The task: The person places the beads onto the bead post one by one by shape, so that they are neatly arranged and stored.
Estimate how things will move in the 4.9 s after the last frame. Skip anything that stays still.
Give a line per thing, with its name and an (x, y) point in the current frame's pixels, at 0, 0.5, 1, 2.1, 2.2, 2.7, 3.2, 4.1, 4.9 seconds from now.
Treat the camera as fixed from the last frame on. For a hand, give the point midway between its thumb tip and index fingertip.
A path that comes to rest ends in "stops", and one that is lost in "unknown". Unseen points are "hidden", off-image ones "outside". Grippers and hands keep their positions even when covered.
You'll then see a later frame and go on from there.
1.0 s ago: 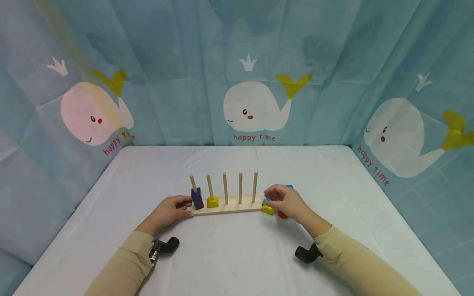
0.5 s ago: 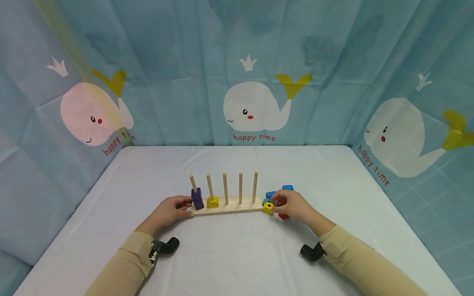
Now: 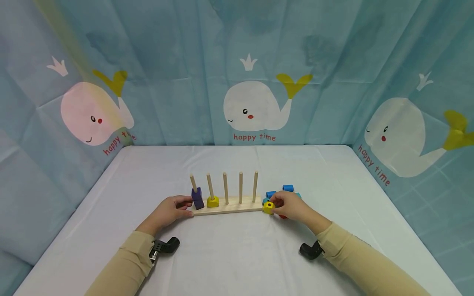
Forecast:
yellow wooden bead: (269, 207) (273, 197) (270, 168) (214, 168) (211, 168) (209, 170) (207, 174) (211, 190) (212, 195)
right hand: (266, 210) (270, 198) (267, 169) (210, 169) (207, 169) (204, 169) (203, 171) (210, 188) (209, 197)

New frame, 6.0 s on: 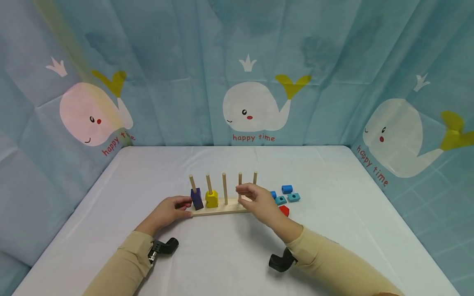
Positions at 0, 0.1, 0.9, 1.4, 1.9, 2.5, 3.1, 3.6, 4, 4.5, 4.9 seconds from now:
red hexagonal bead: (284, 211) (284, 211) (284, 211) (283, 213) (284, 213) (272, 183) (235, 170) (211, 168) (208, 169) (208, 174) (209, 181)
right hand: (232, 196) (239, 195) (280, 205) (280, 213) (280, 214) (266, 185) (230, 172) (207, 170) (203, 171) (202, 175) (206, 178)

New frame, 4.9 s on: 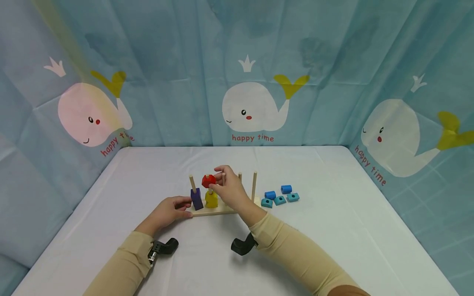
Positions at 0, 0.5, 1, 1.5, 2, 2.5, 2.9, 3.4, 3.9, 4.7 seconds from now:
teal semicircle bead: (293, 197) (293, 197) (293, 197) (293, 197) (293, 197) (293, 197) (293, 197) (293, 197) (293, 197) (289, 180)
right hand: (205, 178) (206, 188) (208, 187) (215, 185) (231, 188) (266, 187) (286, 187) (291, 193) (290, 197) (285, 183)

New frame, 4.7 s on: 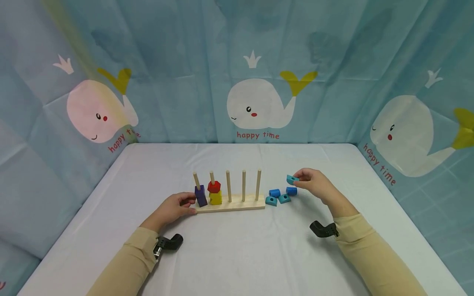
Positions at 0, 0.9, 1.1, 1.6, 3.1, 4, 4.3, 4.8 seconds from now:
teal semicircle bead: (293, 179) (246, 158) (237, 162) (229, 167) (229, 194) (229, 199) stops
right hand: (289, 182) (242, 161) (233, 163) (224, 168) (226, 195) (228, 197) (228, 194) (238, 187)

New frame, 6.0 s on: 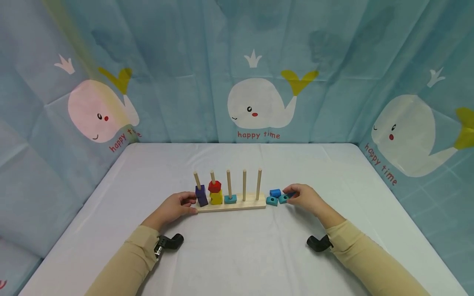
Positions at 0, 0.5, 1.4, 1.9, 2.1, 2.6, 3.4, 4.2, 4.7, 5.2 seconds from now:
teal semicircle bead: (284, 198) (284, 201) (282, 181) (264, 162) (252, 161) (231, 165) (228, 171) (229, 185) (230, 194) (230, 196)
right hand: (282, 198) (285, 203) (282, 184) (264, 165) (251, 164) (229, 167) (224, 172) (227, 185) (229, 196) (229, 196)

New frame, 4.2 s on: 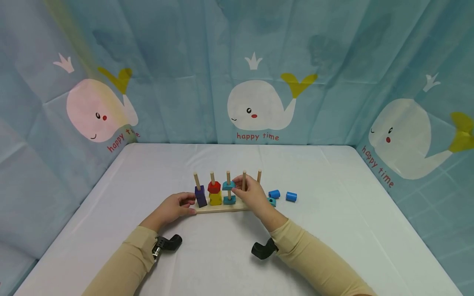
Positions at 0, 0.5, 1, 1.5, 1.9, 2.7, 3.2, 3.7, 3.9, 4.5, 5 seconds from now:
teal semicircle bead: (229, 186) (229, 195) stops
teal semicircle bead: (272, 201) (272, 201) (272, 201) (272, 201) (272, 201) (271, 203) (274, 188) (266, 160) (257, 159) (233, 165) (229, 167)
right hand: (227, 186) (228, 196) (229, 197) (240, 196) (265, 199) (271, 206) (274, 190) (266, 163) (256, 161) (232, 165) (228, 169)

